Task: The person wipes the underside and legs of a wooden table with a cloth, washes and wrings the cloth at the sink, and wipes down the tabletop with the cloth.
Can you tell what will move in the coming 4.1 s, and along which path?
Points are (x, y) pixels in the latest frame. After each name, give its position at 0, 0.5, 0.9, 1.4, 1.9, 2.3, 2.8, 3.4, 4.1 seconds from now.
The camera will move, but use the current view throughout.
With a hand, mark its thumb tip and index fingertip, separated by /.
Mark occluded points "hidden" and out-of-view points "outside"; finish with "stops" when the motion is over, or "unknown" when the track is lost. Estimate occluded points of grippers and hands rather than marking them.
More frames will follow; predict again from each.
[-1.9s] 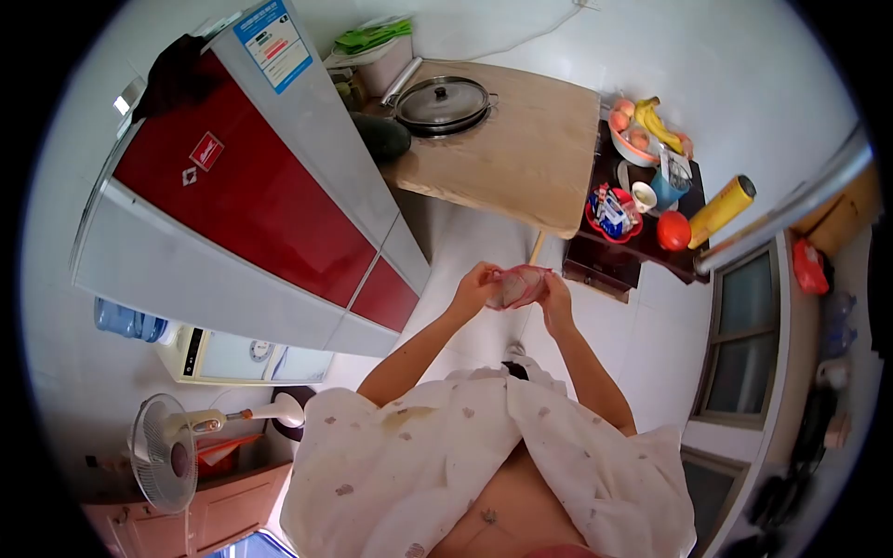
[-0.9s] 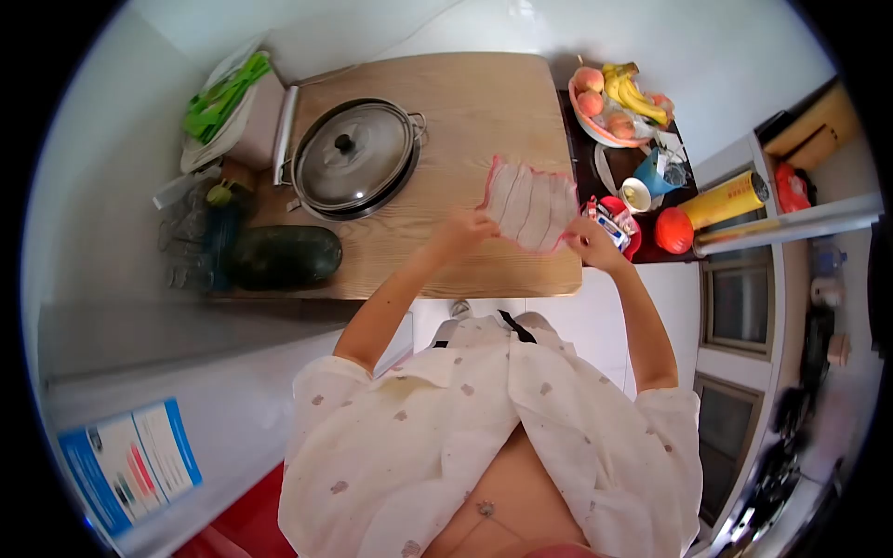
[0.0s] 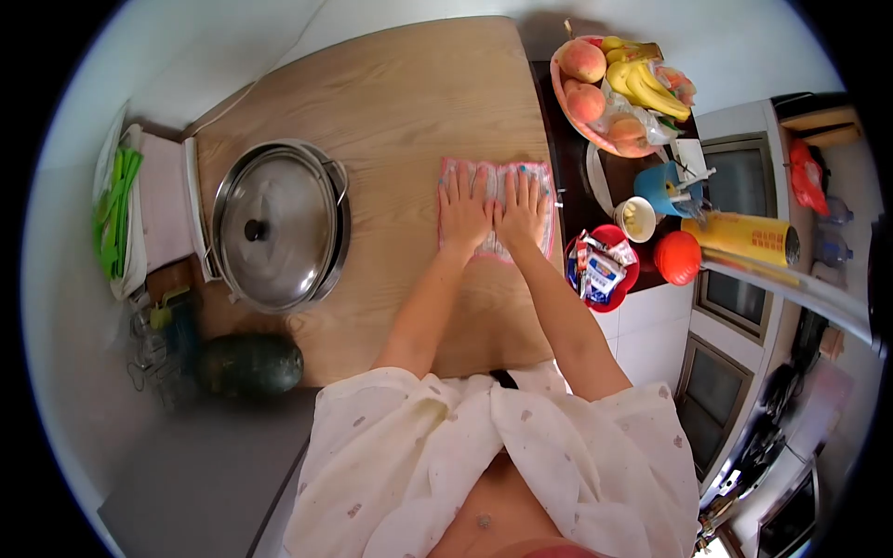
white cloth with pink trim: (495, 208) (486, 71) (478, 48) (490, 117) (495, 273) (489, 337) (415, 339) (363, 346) (414, 300)
left hand: (486, 200)/(478, 171) (478, 56)/(470, 36) (471, 35)/(460, 19) (480, 108)/(470, 84) (486, 273)/(478, 245) (482, 342)/(474, 316) (405, 343)/(386, 323) (364, 349)/(342, 334) (420, 292)/(396, 272)
right hand: (494, 203)/(508, 174) (485, 59)/(499, 41) (476, 38)/(492, 19) (488, 109)/(497, 84) (492, 272)/(502, 245) (487, 339)/(498, 312) (410, 341)/(411, 313) (363, 351)/(348, 331) (429, 297)/(423, 273)

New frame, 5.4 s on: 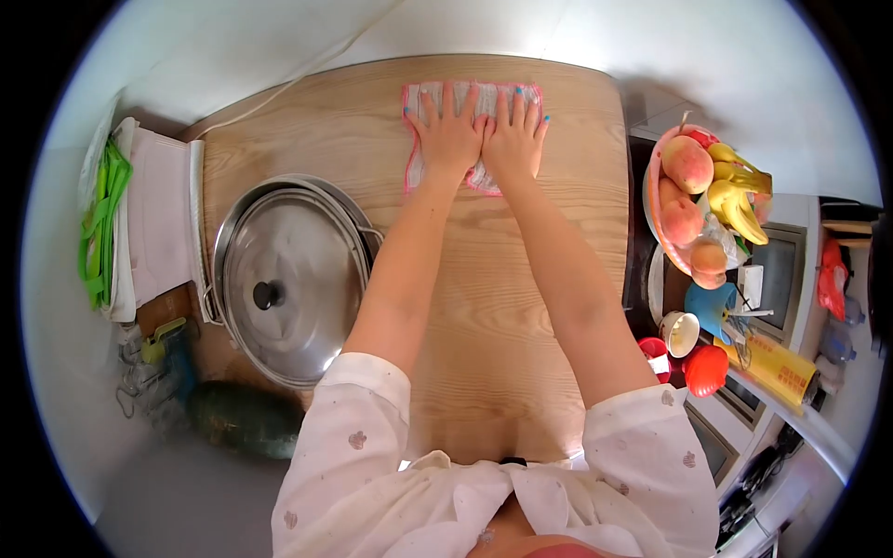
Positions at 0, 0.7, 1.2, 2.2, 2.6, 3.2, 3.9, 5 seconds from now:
white cloth with pink trim: (472, 137) (472, 97) (482, 177) (491, 442) (504, 443) (563, 445) (557, 417) (566, 121)
left hand: (479, 118)/(472, 89) (475, 74)/(469, 52) (485, 161)/(476, 129) (482, 469)/(495, 447) (505, 460)/(514, 440) (567, 460)/(574, 439) (583, 412)/(563, 394) (600, 125)/(577, 84)
right hand: (487, 119)/(503, 94) (486, 78)/(502, 55) (495, 167)/(510, 137) (503, 443)/(523, 429) (515, 451)/(533, 436) (574, 449)/(590, 434) (587, 450)/(604, 428) (580, 241)/(607, 222)

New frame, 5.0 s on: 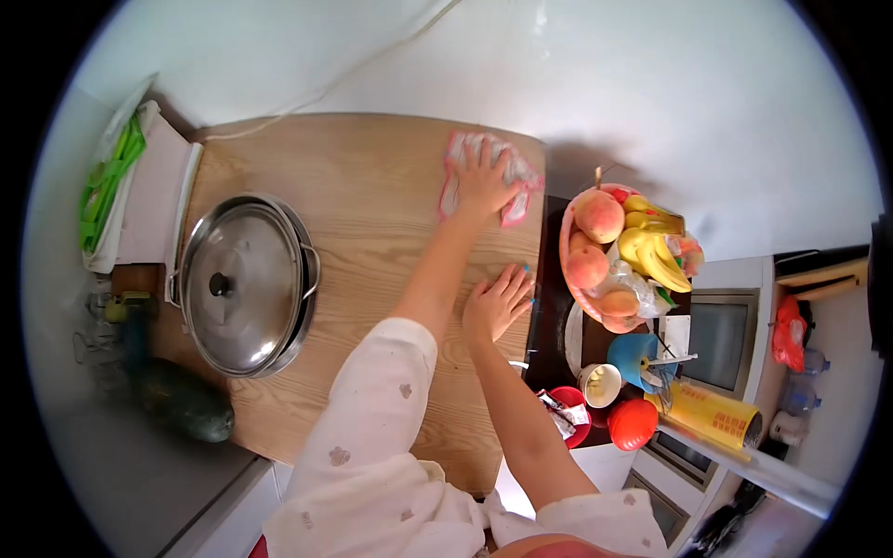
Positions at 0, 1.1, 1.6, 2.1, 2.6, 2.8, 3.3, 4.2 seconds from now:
white cloth with pink trim: (487, 177) (232, 157) (232, 156) (375, 148) (422, 269) (368, 336) (354, 244) (247, 165)
left hand: (517, 181)/(501, 146) (228, 167)/(225, 146) (243, 137)/(224, 141) (405, 139)/(378, 119) (443, 287)/(420, 252) (390, 347)/(356, 321) (379, 220)/(333, 212) (247, 174)/(235, 152)

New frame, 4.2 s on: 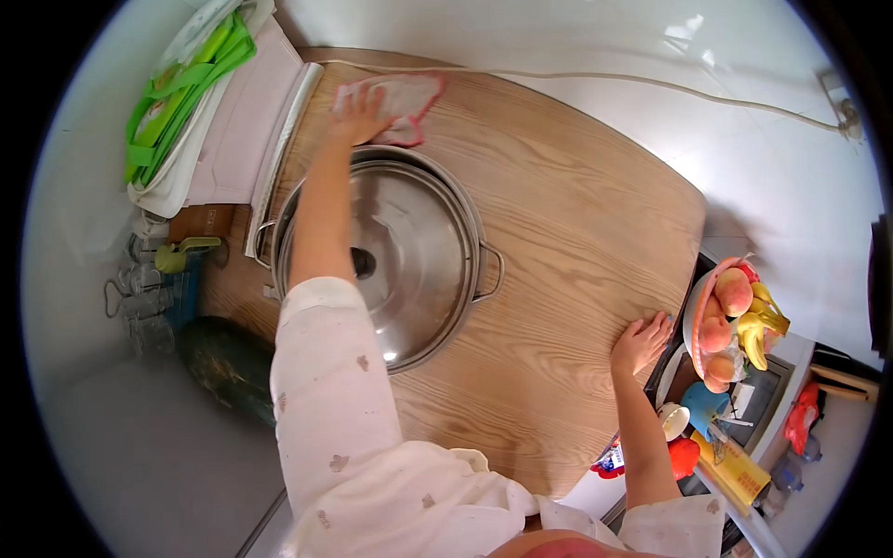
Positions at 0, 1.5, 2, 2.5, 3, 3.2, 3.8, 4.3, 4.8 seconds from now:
white cloth with pink trim: (389, 109) (534, 350) (381, 415) (362, 404) (455, 486) (452, 484) (366, 443) (348, 422) (474, 477)
left hand: (390, 120)/(374, 88) (551, 365)/(551, 328) (398, 392)/(359, 388) (388, 382)/(353, 370) (488, 476)/(462, 463) (484, 469)/(445, 463) (380, 425)/(342, 432) (342, 396)/(308, 413) (483, 453)/(494, 446)
right hand: (639, 321)/(662, 311) (639, 322)/(661, 316) (638, 320)/(659, 316) (638, 312)/(660, 311) (567, 402)/(583, 385) (513, 448)/(522, 427) (539, 468)/(549, 437) (541, 472)/(551, 442) (546, 489)/(548, 476)

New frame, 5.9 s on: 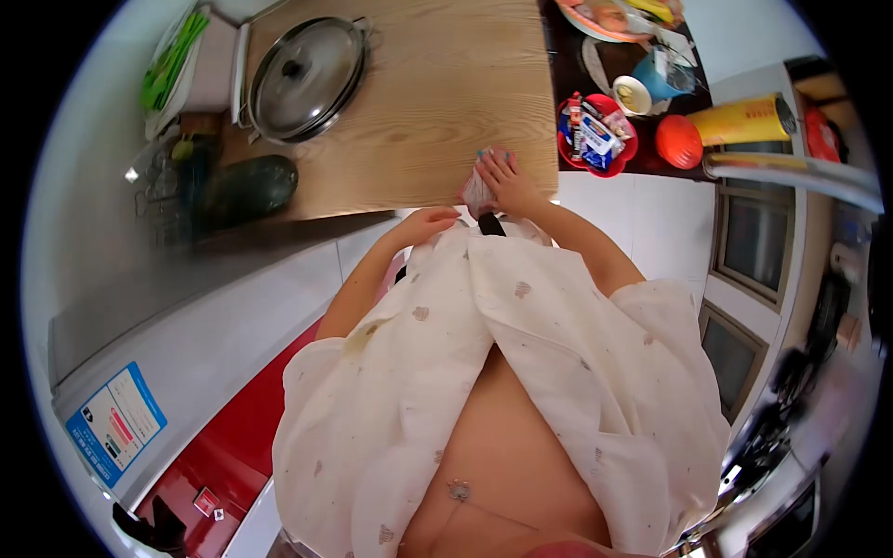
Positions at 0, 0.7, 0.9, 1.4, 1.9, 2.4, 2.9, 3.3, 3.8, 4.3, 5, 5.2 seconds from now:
white cloth with pink trim: (486, 186) (477, 168) (527, 172) (514, 169) (453, 175) (455, 163) (455, 163) (455, 163) (455, 163) (418, 174) (498, 180) (498, 179)
left hand: (450, 221)/(455, 215) (405, 218)/(409, 214) (424, 208)/(428, 200) (405, 222)/(406, 211) (284, 452)/(305, 456) outside (727, 427)/(737, 408) (746, 475)/(759, 460) (656, 481)/(698, 461) (357, 199)/(362, 196) (380, 207)/(380, 206) (389, 260)/(386, 253)
right hand: (483, 207)/(477, 166) (464, 195)/(461, 154) (519, 202)/(519, 159) (502, 208)/(488, 157) (459, 197)/(437, 164) (543, 203)/(523, 182) (562, 183)/(547, 170) (544, 192)/(527, 172) (488, 189)/(471, 174) (410, 201)/(386, 177) (510, 213)/(490, 177) (509, 209)/(489, 175)

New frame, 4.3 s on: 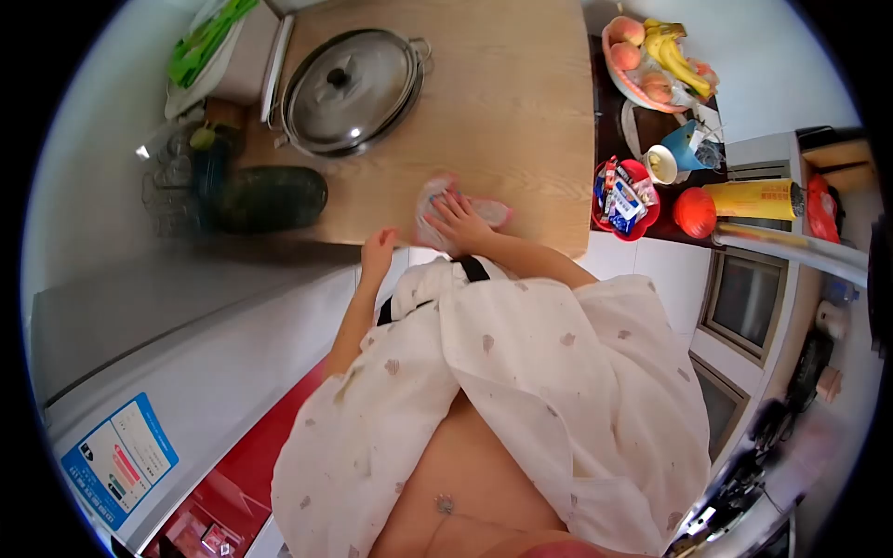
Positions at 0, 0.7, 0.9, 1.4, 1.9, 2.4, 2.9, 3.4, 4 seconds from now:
white cloth with pink trim: (455, 216) (532, 234) (533, 233) (543, 218) (561, 172) (571, 180) stops
left hand: (392, 234)/(396, 230) (413, 245)/(413, 243) (412, 298)/(409, 290) (460, 311)/(453, 308) (494, 327)/(484, 325) (499, 352)/(487, 349) (511, 336)/(504, 335) (517, 340)/(507, 327) (533, 351)/(534, 313)
right hand: (444, 242)/(426, 215) (539, 267)/(528, 232) (540, 264)/(528, 229) (553, 216)/(545, 211) (564, 206)/(555, 171) (616, 261)/(609, 250) (643, 307)/(638, 294) (637, 320)/(629, 313) (604, 325)/(604, 322)

